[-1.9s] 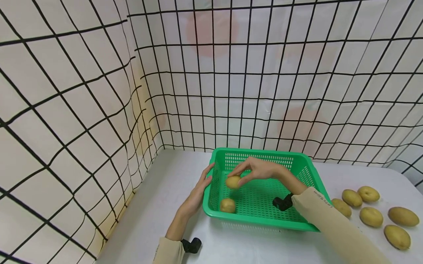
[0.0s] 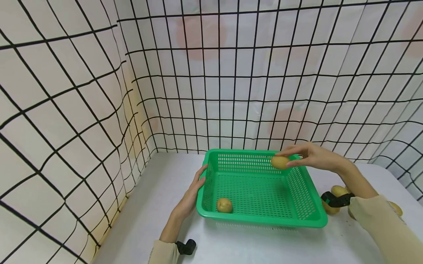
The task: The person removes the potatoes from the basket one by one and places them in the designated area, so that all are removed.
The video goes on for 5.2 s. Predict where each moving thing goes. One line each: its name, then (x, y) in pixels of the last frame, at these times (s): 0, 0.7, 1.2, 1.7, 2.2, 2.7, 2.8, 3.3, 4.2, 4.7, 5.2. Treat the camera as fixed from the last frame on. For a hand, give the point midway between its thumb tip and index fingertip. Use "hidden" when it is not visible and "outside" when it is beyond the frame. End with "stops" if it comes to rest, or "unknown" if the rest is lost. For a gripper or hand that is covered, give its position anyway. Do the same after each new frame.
oval yellow potato: (281, 162) (309, 166) (329, 173) (344, 185) (354, 202) (355, 216) (356, 217) (355, 225) (355, 227) (352, 233) (352, 233)
right hand: (285, 161) (310, 163) (330, 170) (344, 181) (354, 197) (357, 209) (357, 210) (356, 217) (356, 221) (354, 204) (336, 189)

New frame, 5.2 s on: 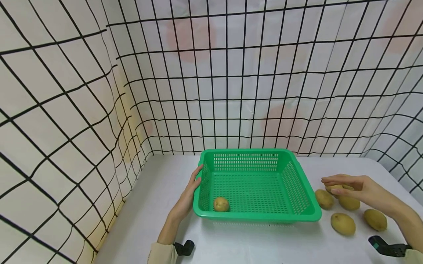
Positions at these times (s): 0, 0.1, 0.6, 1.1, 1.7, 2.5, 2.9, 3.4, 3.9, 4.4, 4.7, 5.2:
right hand: (329, 183) (326, 181) (307, 170) (284, 164) (256, 168) (236, 176) (231, 179) (227, 185) (224, 191) (222, 197) (221, 199) (221, 203)

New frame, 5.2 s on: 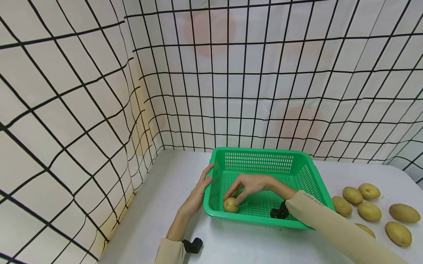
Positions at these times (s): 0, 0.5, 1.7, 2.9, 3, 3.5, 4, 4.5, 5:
round yellow potato: (231, 205) (231, 206) (240, 209) (253, 205) stops
right hand: (231, 202) (230, 203) (233, 199) (245, 194) (246, 194) (252, 198) (255, 202) stops

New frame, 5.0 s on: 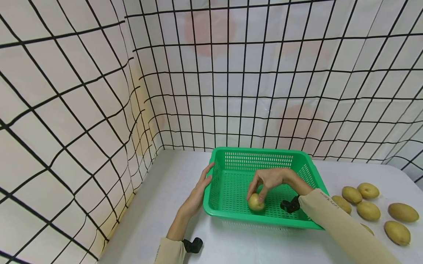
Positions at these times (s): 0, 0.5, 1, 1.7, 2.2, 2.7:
round yellow potato: (256, 202) (261, 189) (285, 174) (335, 177) (368, 192) (406, 211)
right hand: (255, 200) (262, 188) (288, 172) (339, 175) (372, 189) (404, 206)

